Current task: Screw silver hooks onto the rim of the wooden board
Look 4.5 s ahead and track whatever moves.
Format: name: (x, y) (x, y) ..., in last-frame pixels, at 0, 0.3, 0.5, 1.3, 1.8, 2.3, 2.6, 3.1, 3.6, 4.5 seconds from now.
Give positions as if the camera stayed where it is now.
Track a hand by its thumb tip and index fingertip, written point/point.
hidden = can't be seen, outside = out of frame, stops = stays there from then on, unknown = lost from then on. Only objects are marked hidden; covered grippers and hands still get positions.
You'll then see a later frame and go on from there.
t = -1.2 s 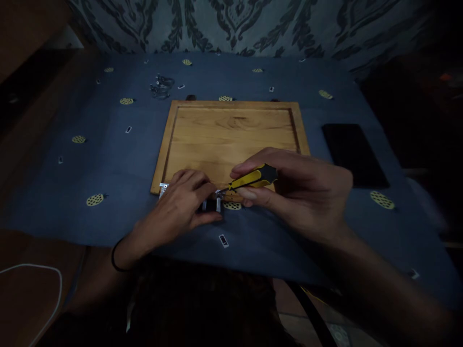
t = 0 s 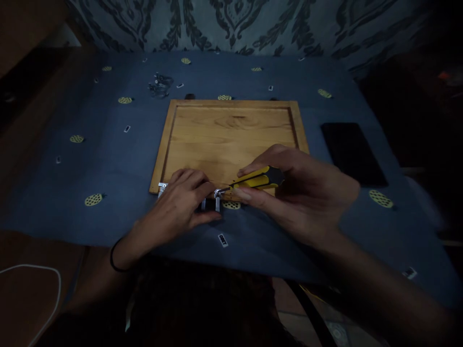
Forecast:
yellow and black screwdriver: (253, 179) (264, 174) (257, 175) (250, 177) (247, 179) (247, 183) (248, 183) (248, 183) (254, 179) (265, 172)
right hand: (228, 190)/(248, 189) (239, 176)/(258, 179) (227, 187)/(250, 181) (230, 185)/(238, 176) (229, 189)/(234, 178) (229, 187)/(247, 190) (229, 187)/(249, 200) (230, 187)/(256, 195) unknown

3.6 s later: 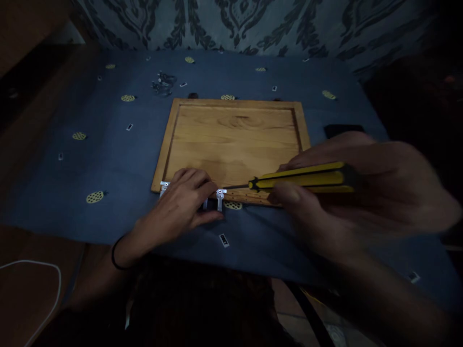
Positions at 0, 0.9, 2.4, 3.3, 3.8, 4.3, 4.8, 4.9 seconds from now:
yellow and black screwdriver: (258, 180) (270, 172) (260, 171) (261, 172) (246, 171) (237, 175) (233, 174) (233, 174)
left hand: (227, 214)/(217, 196) (223, 214)/(218, 191) (208, 218)/(206, 185) (211, 216)/(205, 189) stops

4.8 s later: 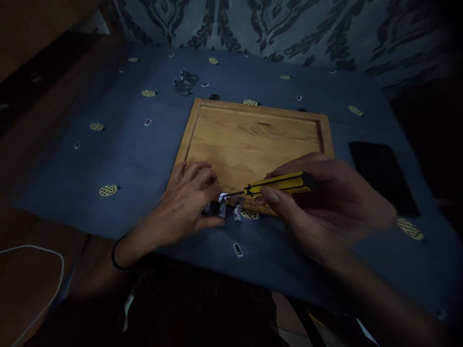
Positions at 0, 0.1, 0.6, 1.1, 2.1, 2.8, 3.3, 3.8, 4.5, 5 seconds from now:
yellow and black screwdriver: (273, 185) (273, 185) (271, 188) (269, 187) (269, 189) (268, 189) (283, 188) (279, 188) (267, 190) (267, 196)
right hand: (253, 185)/(280, 190) (250, 186)/(278, 189) (240, 189)/(250, 189) (241, 192)/(249, 175) (235, 195)/(257, 189) (235, 195)/(253, 188) (250, 186)/(265, 184) (248, 186)/(264, 186) (243, 195)/(243, 187) (236, 201)/(249, 197)

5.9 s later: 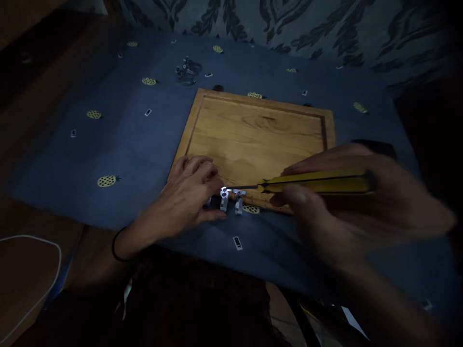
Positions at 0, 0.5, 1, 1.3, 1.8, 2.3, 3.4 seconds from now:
yellow and black screwdriver: (304, 183) (287, 178) (280, 178) (276, 180) (271, 178) (273, 176) (317, 154)
left hand: (223, 214)/(222, 187) (223, 214)/(223, 188) (224, 215)/(223, 189) (225, 216)/(222, 189) (225, 214)/(221, 189) (225, 216)/(222, 188) (160, 152)/(159, 160)
right hand: (260, 180)/(277, 176) (253, 176)/(278, 180) (250, 181)/(272, 182) (244, 186)/(256, 180) (241, 185)/(246, 180) (243, 183)/(252, 178) (315, 139)/(313, 146)

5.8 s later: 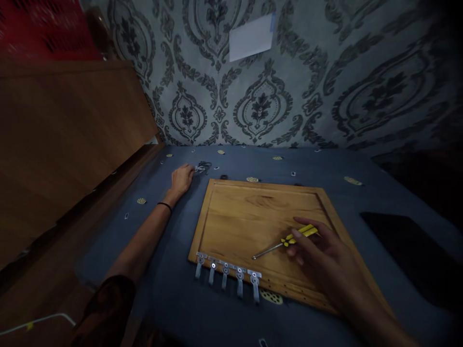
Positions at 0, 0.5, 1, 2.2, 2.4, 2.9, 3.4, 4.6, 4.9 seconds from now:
yellow and black screwdriver: (291, 239) (296, 240) (303, 272) (303, 309) (299, 309) (309, 308) (345, 311) (347, 312) (362, 320)
silver metal hook: (196, 171) (197, 177) (259, 246) (288, 283) (285, 286) (279, 292) (268, 291) (271, 293) (271, 294)
left hand: (198, 171)/(194, 166) (198, 173)/(194, 178) (256, 240)/(253, 233) (273, 269)/(264, 252) (292, 328)/(279, 275) (284, 309)/(274, 284) (269, 304)/(263, 282) (271, 310)/(270, 284) (272, 309)/(270, 284)
right hand: (285, 226)/(292, 220) (294, 226)/(298, 224) (281, 241)/(287, 254) (273, 285)/(282, 290) (269, 289)/(279, 292) (282, 283)/(291, 291) (321, 282)/(329, 294) (323, 289)/(329, 303) (336, 294)/(339, 301)

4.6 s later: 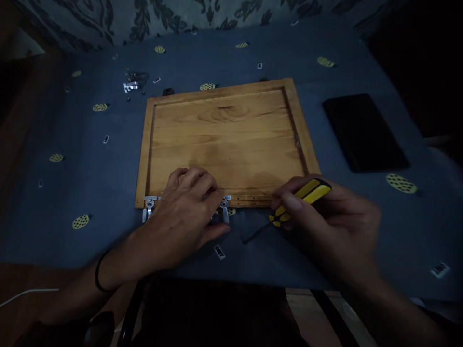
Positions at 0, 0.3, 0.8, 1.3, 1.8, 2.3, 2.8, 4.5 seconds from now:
yellow and black screwdriver: (293, 204) (308, 208) (342, 220) (317, 214) (311, 215) (311, 217) (311, 217) hidden
left hand: (225, 221)/(224, 200) (226, 220)/(224, 201) (224, 218)/(224, 202) (225, 218)/(225, 201) (225, 222)/(224, 199) (226, 231)/(214, 198) (225, 222)/(217, 200) (226, 223)/(223, 199)
right hand: (273, 191)/(277, 201) (286, 191)/(288, 197) (312, 218)/(314, 199) (287, 215)/(298, 196) (284, 214)/(289, 199) (282, 213)/(287, 202) (283, 212)/(288, 203) unknown

